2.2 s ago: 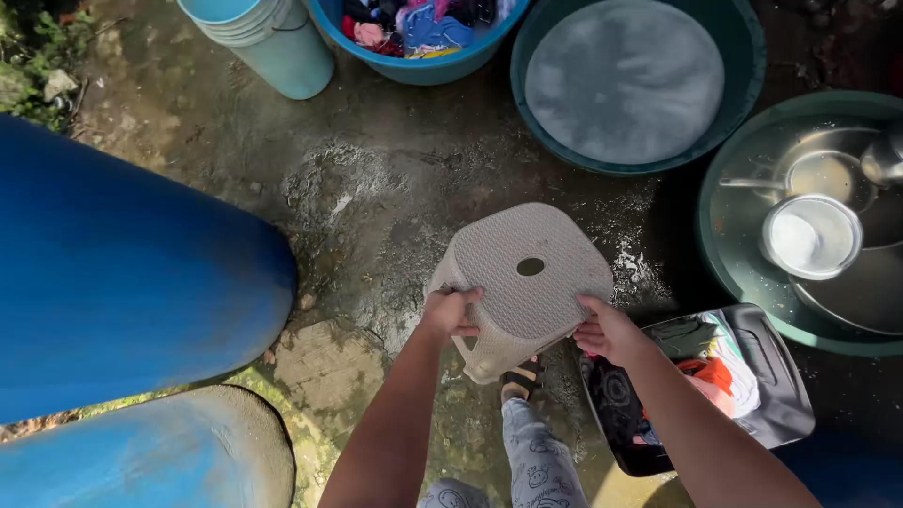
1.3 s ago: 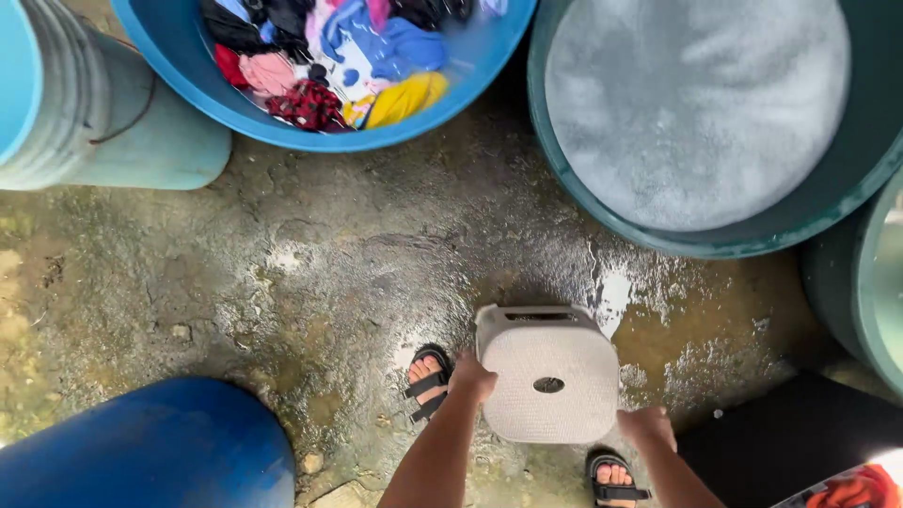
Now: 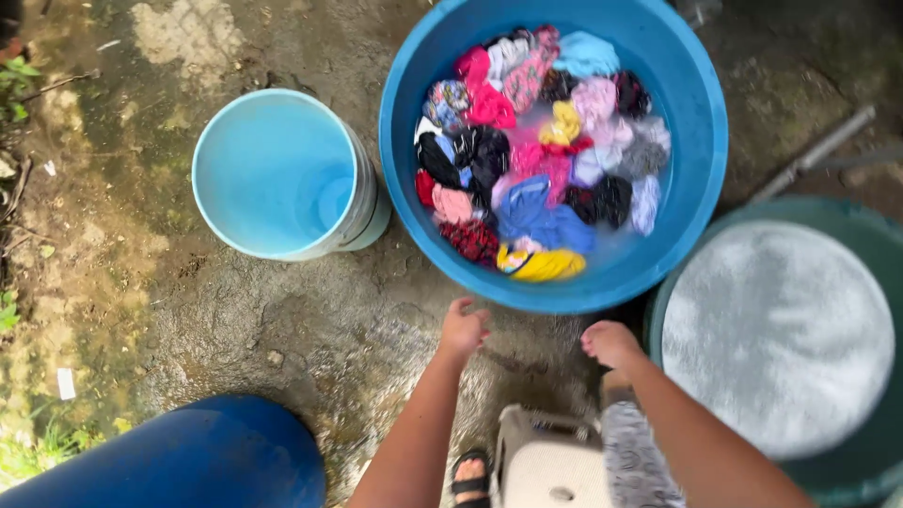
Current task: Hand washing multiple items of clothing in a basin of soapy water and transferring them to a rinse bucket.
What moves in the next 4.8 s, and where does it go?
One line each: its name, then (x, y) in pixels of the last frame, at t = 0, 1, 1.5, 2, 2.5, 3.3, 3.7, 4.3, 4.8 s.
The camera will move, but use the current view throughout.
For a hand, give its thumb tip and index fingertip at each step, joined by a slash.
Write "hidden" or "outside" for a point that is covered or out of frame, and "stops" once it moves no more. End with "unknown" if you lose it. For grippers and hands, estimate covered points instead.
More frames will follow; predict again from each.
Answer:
royal blue garment: (540, 220) (528, 206) (540, 198) (539, 200) (505, 200) (537, 189) (527, 147) (536, 156) (564, 166)
left hand: (487, 313)/(472, 301) (517, 220)/(518, 179) (537, 166)/(541, 155) (519, 129)/(529, 118) (494, 206)/(491, 177) (560, 142)/(557, 142) (491, 127)/(493, 130) (508, 137)/(542, 128) (533, 141)/(558, 134)
right hand: (587, 338)/(582, 342) (533, 215)/(525, 191) (558, 168)/(555, 166) (538, 190)/(524, 156) (529, 215)/(526, 190) (522, 193)/(530, 156) (558, 128)/(553, 120) (583, 143)/(551, 129) (609, 136)/(574, 118)

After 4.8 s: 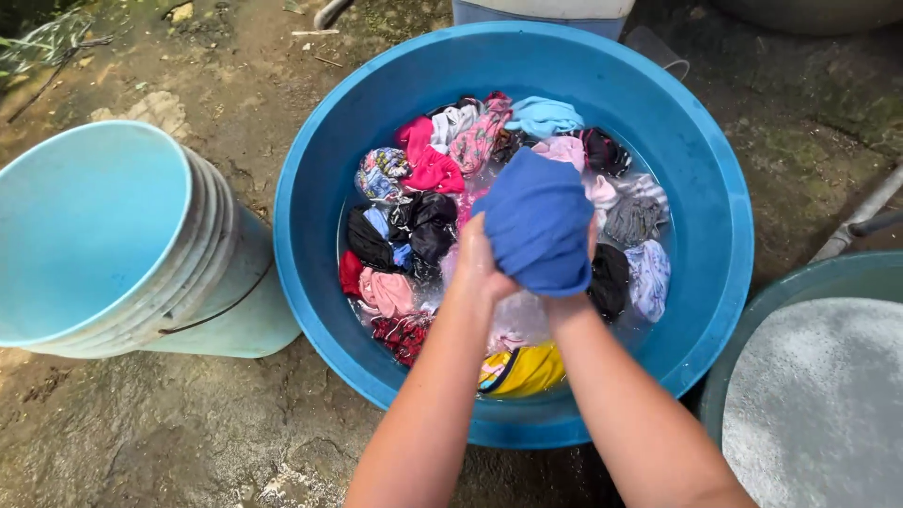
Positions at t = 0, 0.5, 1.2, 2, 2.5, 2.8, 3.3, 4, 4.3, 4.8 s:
royal blue garment: (538, 222) (530, 206) (561, 361) (523, 330) (282, 116) (121, 176) hidden hidden hidden hidden
red and black patterned garment: (402, 336) (402, 336) (402, 336) (402, 336) (402, 336) (402, 336) (447, 340) (512, 258) (499, 285) (504, 283)
left hand: (497, 198)/(531, 191) (504, 196)/(490, 186) (559, 397)/(558, 368) (570, 377)/(595, 349) (171, 138)/(185, 132) (94, 176)/(102, 189) (452, 308)/(456, 291) (482, 212)/(479, 187) (470, 228)/(475, 207) (490, 279)/(493, 271)
right hand: (598, 184)/(549, 168) (577, 177)/(538, 181) (491, 340)/(499, 336) (493, 309)/(496, 301) (424, 93)/(407, 120) (432, 313)/(438, 306) (479, 279)/(481, 285) (553, 213)/(550, 201) (545, 249)/(539, 233) (547, 289)/(530, 231)

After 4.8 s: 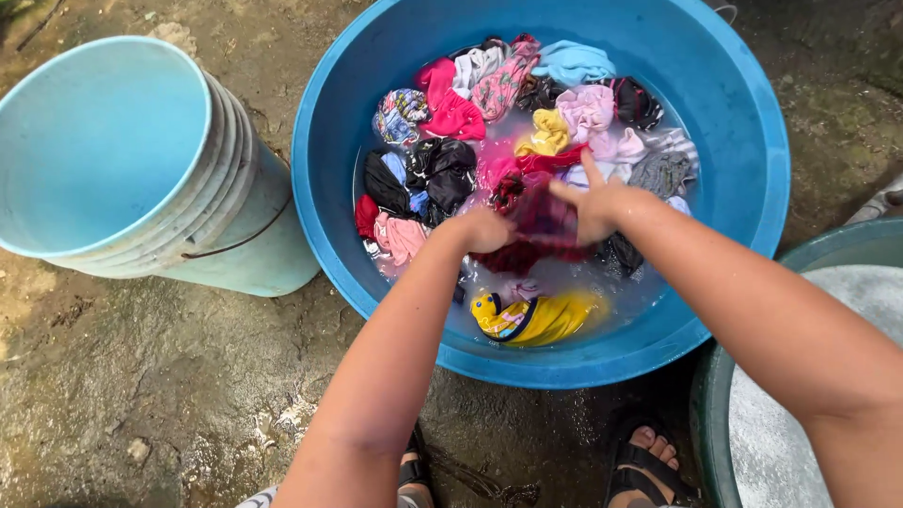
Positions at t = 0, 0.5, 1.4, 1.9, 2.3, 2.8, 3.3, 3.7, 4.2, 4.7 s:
red and black patterned garment: (531, 229) (507, 219) (517, 255) (530, 127) (477, 145) (504, 145) (509, 220) (511, 265) (488, 232) (125, 134)
left hand: (507, 233)/(509, 227) (499, 287)/(491, 250) (470, 230)/(475, 205) outside (396, 173)/(416, 177) (471, 124)/(498, 120) (564, 202)/(556, 191) (560, 318)/(558, 309) (506, 295)/(502, 287) (221, 115)/(196, 39)
right hand: (566, 245)/(552, 185) (505, 278)/(501, 248) (568, 220)/(554, 225) (573, 147)/(516, 101) (506, 131)/(490, 118) (528, 100)/(500, 116) (507, 189)/(494, 193) (484, 270)/(491, 273) (441, 210)/(458, 235) (511, 337)/(510, 318)

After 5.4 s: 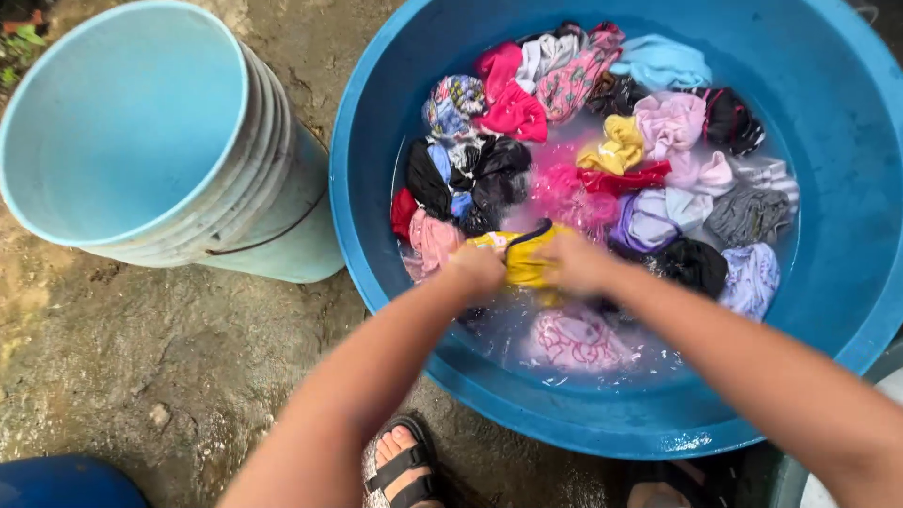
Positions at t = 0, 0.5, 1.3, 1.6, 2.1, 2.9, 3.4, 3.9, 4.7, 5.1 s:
yellow garment with navy trim: (525, 260) (510, 314) (500, 246) (540, 300) (526, 282) (528, 273) (547, 261) (545, 228) (581, 113) (606, 136)
left hand: (490, 280)/(493, 268) (528, 316)/(522, 311) (383, 64)/(350, 65) (467, 290)/(437, 277) (507, 315)/(523, 274) (527, 295)/(525, 267) (503, 232)/(472, 230) outside (524, 102)/(559, 116) (542, 89)/(589, 90)
right hand: (548, 279)/(535, 257) (549, 325)/(532, 295) (644, 116)/(647, 101) (589, 270)/(614, 251) (538, 325)/(535, 264) (544, 289)/(545, 251) (627, 190)/(613, 189) (503, 213)/(541, 166) (651, 59)/(594, 47) (664, 123)/(589, 106)

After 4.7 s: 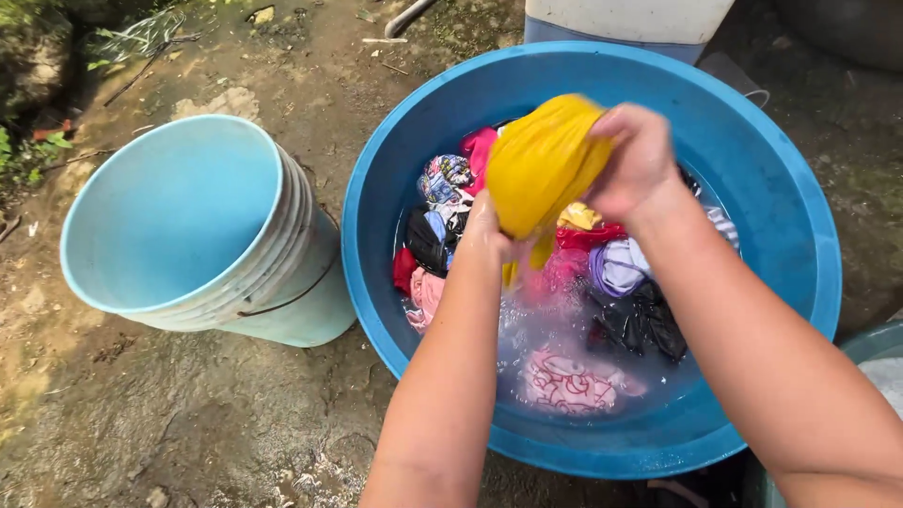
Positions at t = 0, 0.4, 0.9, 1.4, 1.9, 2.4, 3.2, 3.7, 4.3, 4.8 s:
yellow garment with navy trim: (546, 167) (568, 184) (527, 205) (569, 264) (563, 365) (542, 289) (237, 262) hidden hidden hidden
salmon pink garment: (425, 296) (425, 296) (425, 296) (425, 296) (425, 296) (425, 296) (446, 293) (529, 255) (499, 287) (488, 316)
left hand: (504, 161)/(534, 171) (518, 150)/(556, 150) (484, 181)/(515, 186) (576, 278)/(569, 260) (608, 419)/(607, 390) (530, 328)/(537, 312) (386, 159)/(363, 150) (503, 272)/(499, 269) (506, 306)/(492, 284) (508, 352)/(508, 350)
right hand: (595, 126)/(553, 119) (618, 172)/(557, 162) (566, 150)/(526, 156) (524, 223)/(501, 235) (529, 343)/(539, 337) (501, 267)/(501, 273) (467, 328)/(469, 327) (541, 185)/(542, 187) (546, 291)/(536, 278) (546, 341)/(536, 327)

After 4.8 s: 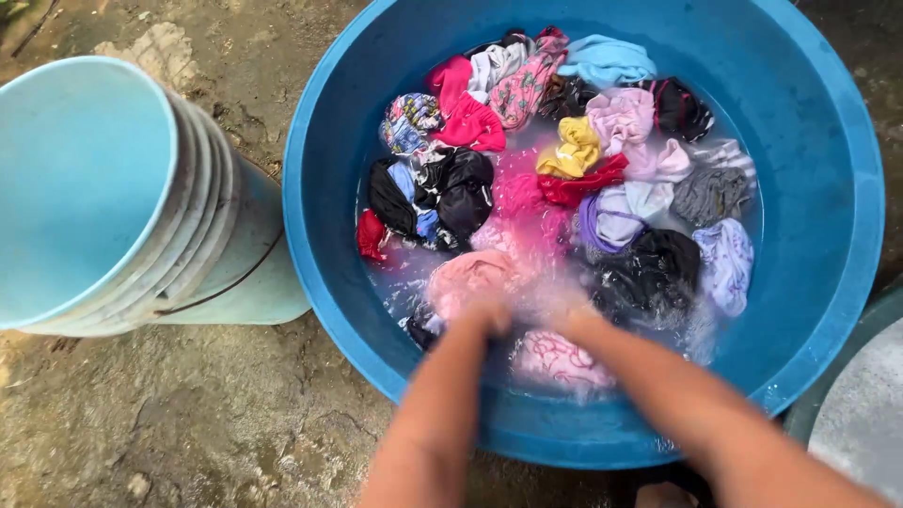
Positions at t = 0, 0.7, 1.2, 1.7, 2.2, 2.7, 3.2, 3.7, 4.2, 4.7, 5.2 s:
salmon pink garment: (480, 282) (503, 260) (502, 274) (500, 251) (476, 155) (472, 169) (554, 204) (537, 316) (484, 234) hidden hidden
pale pink garment with red line print: (557, 361) (557, 361) (557, 361) (557, 361) (557, 361) (557, 361) (557, 361) (557, 361) (557, 361) (545, 337) (494, 356)
left hand: (503, 318)/(504, 316) (487, 313)/(486, 251) (505, 324)/(493, 285) (470, 206)/(471, 191) (422, 5)/(446, 14) (459, 120)/(492, 121) (530, 127)/(522, 111) (608, 369)/(613, 351) (531, 299)/(535, 290) (164, 97)/(92, 50) (467, 283)/(480, 251)
right hand: (543, 306)/(533, 292) (522, 228)/(553, 206) (542, 299)/(543, 280) (537, 187)/(554, 181) (485, 154)/(476, 144) (491, 138)/(470, 118) (511, 123)/(494, 157) (506, 320)/(539, 316) (490, 251)/(500, 254) (557, 353)/(564, 332) (514, 267)/(518, 264)

